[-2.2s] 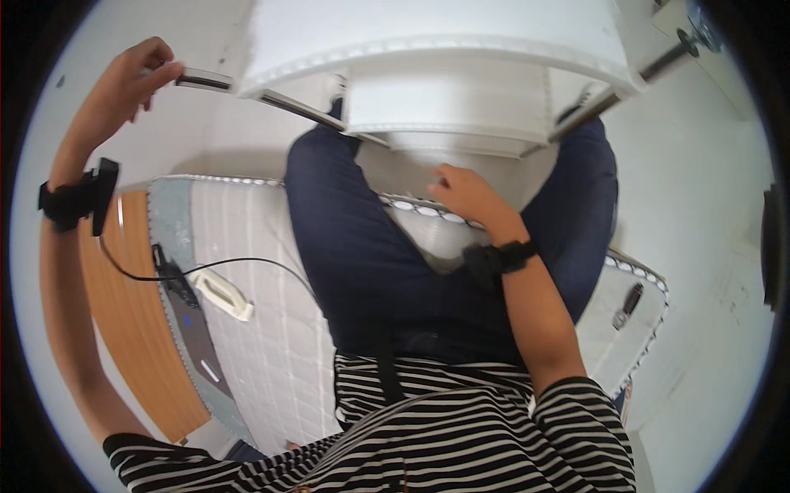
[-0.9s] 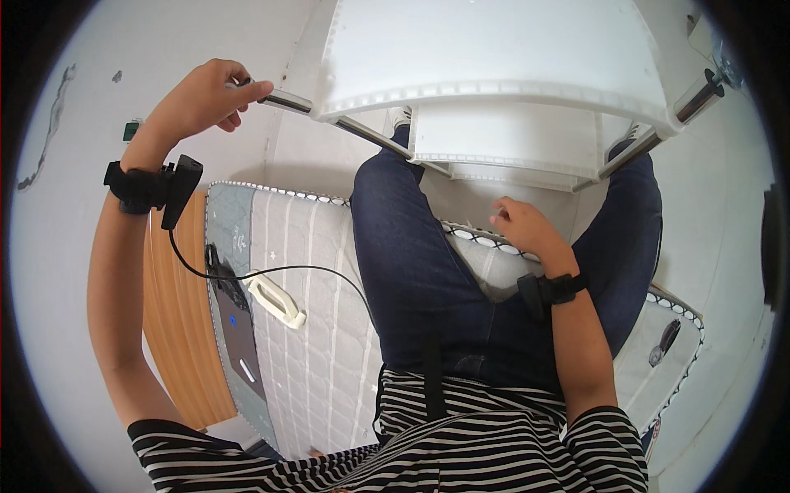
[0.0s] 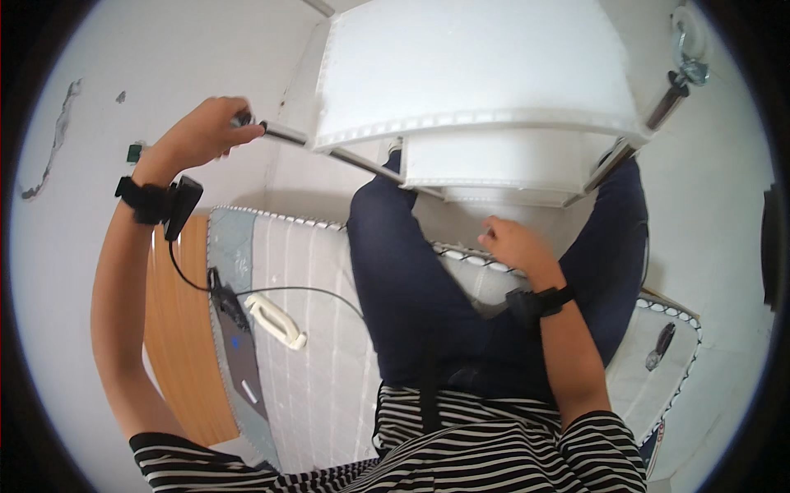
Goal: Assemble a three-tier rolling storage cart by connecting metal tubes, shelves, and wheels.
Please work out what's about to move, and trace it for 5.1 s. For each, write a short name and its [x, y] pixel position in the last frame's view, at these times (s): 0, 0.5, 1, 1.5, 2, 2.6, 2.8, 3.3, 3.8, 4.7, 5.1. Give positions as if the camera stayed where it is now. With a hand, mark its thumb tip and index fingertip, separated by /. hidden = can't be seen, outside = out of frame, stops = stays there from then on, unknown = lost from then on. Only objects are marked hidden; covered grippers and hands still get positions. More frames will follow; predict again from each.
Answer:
left hand: [260, 124]/[242, 123] [259, 124]/[235, 141] [265, 122]/[257, 94] [273, 134]/[273, 117] [285, 132]/[285, 118] [339, 180]/[330, 165] [379, 219]/[374, 204] [370, 218]/[368, 200] unknown
right hand: [481, 239]/[487, 228] [481, 237]/[485, 225] [489, 238]/[492, 225] [489, 236]/[494, 224] [492, 230]/[499, 220] [594, 233]/[591, 223] [646, 287]/[647, 282] [639, 367]/[643, 371] [654, 368]/[650, 365] [647, 341]/[664, 346] [646, 340]/[650, 349]

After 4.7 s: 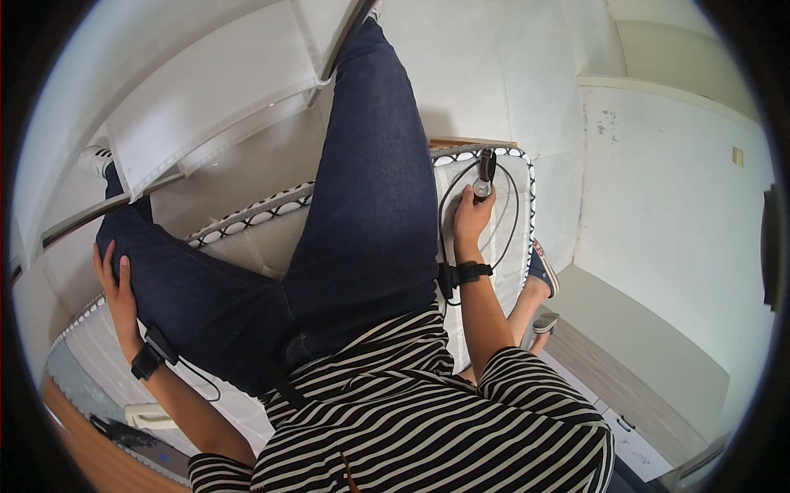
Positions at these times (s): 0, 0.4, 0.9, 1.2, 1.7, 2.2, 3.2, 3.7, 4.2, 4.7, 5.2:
right hand: [470, 188]/[492, 184] [468, 187]/[477, 193] stops

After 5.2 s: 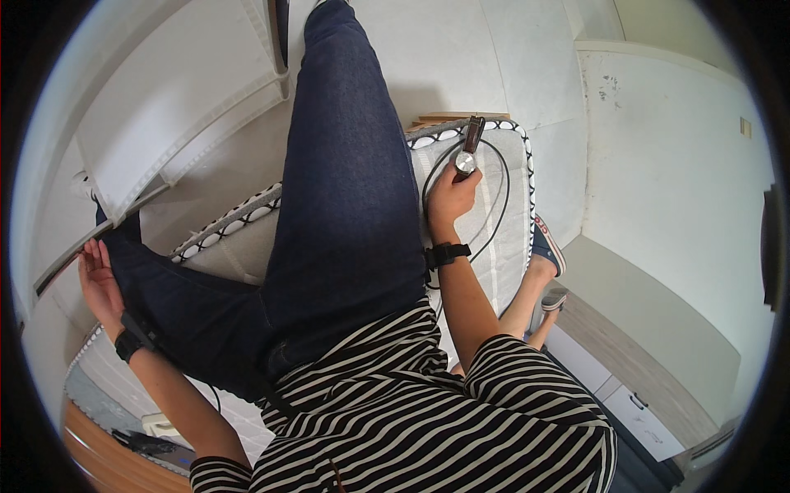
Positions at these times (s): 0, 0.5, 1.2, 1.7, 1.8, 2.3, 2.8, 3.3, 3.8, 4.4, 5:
white three-tier storage cart: [158, 89] [158, 89] [158, 89] [158, 89] [158, 89] [158, 89] [138, 65] [145, 60] [140, 37] [151, 68] [169, 62]
right hand: [453, 162]/[468, 166] [455, 161]/[468, 167] [455, 162]/[469, 167] [454, 158]/[466, 164] [458, 160]/[469, 166] [510, 168]/[509, 173] [291, 62]/[300, 32] [292, 79]/[296, 65] [287, 59]/[289, 51] [288, 16]/[290, 18] [278, 14]/[291, 19]

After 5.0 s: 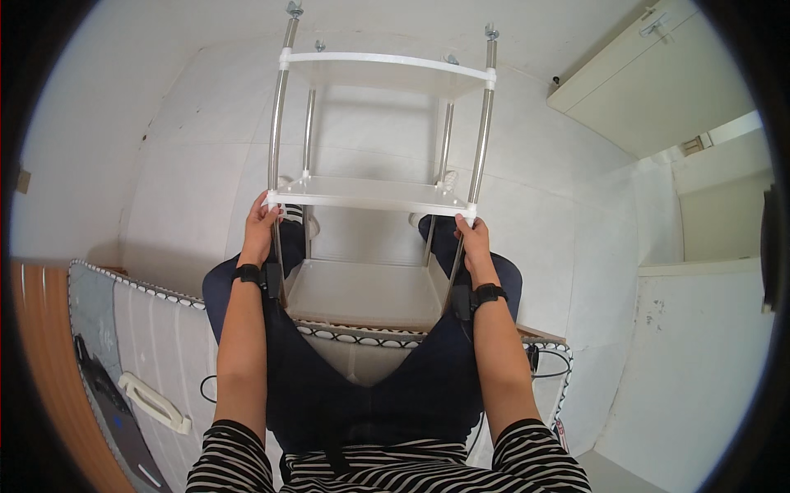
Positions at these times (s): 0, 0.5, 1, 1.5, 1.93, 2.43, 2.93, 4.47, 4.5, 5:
white three-tier storage cart: [374, 189] [374, 196] [373, 199] [367, 191] [372, 174] [386, 185] [384, 187] [387, 177] stops
white swivel caster wheel: [295, 9] [317, 43] [317, 46] [299, 52] [304, 50] [302, 63] [305, 74] hidden hidden hidden
left hand: [277, 207]/[270, 191] [287, 202]/[279, 181] [291, 210]/[283, 197] [293, 214]/[289, 221] [299, 212]/[297, 217] [306, 217]/[301, 219] [309, 221]/[304, 217] [310, 212]/[306, 213] [309, 212]/[306, 212] [308, 210]/[305, 205]
right hand: [458, 213]/[461, 218] [455, 207]/[456, 211] [460, 207]/[458, 209] [446, 184]/[454, 173] [291, 183]/[289, 166] [296, 184]/[297, 177] [300, 189]/[301, 184] [302, 182]/[302, 178] stops

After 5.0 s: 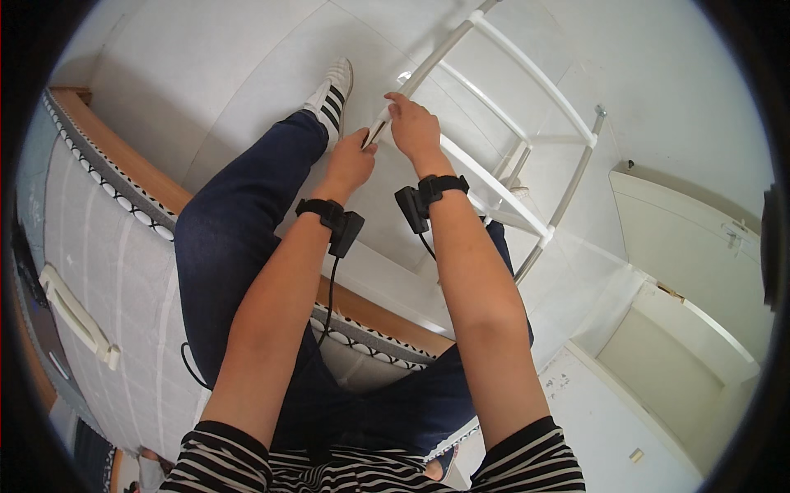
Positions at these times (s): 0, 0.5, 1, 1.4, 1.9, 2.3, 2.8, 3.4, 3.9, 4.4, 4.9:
white three-tier storage cart: [484, 173] [481, 171] [457, 175] [464, 181] [476, 174] [510, 192] [563, 296] [547, 396] [599, 247] [578, 190] [585, 239]
white swivel caster wheel: hidden hidden outside [522, 6] [549, 16] [611, 51] [690, 175] hidden hidden hidden hidden
left hand: [372, 143]/[368, 131] [373, 143]/[367, 135] [333, 167]/[309, 168] [321, 221]/[299, 216] [325, 193]/[298, 187] [345, 124]/[344, 135] outside/[452, 12] unknown
right hand: [394, 106]/[390, 98] [393, 105]/[391, 97] [429, 141]/[437, 117] [490, 257]/[515, 243] [489, 274]/[490, 273] [548, 278]/[549, 261] [608, 319]/[612, 292] [642, 342]/[639, 324] [622, 315]/[614, 296] [626, 262]/[614, 244] [597, 308]/[591, 279]

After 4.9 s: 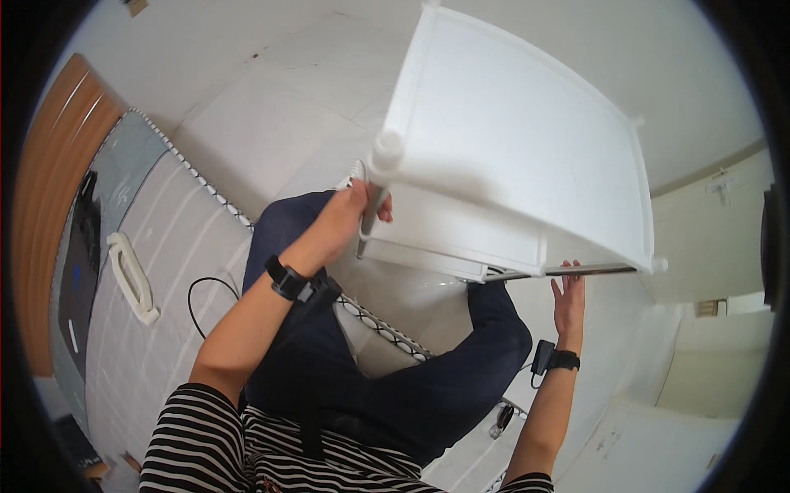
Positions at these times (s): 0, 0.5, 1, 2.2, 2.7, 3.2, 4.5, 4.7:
white three-tier storage cart: [500, 179] [481, 184] [485, 175] [484, 186] [489, 174] [476, 171] [464, 151] [464, 151]
cream plastic cart handle: [135, 276] [135, 276] [135, 276] [135, 276] [135, 276] [135, 276] [175, 1] outside
left hand: [355, 176]/[387, 209] [370, 213]/[387, 228] [399, 99]/[385, 84] [413, 94]/[404, 103] [372, 109]/[363, 113] [333, 227]/[329, 226] [127, 53]/[136, 63] outside
right hand: [586, 278]/[575, 261] [567, 272]/[561, 274] [566, 278]/[564, 278] [571, 283]/[570, 278] [557, 274]/[554, 275] [545, 269]/[542, 273] [511, 312]/[504, 309] [516, 311]/[509, 308]

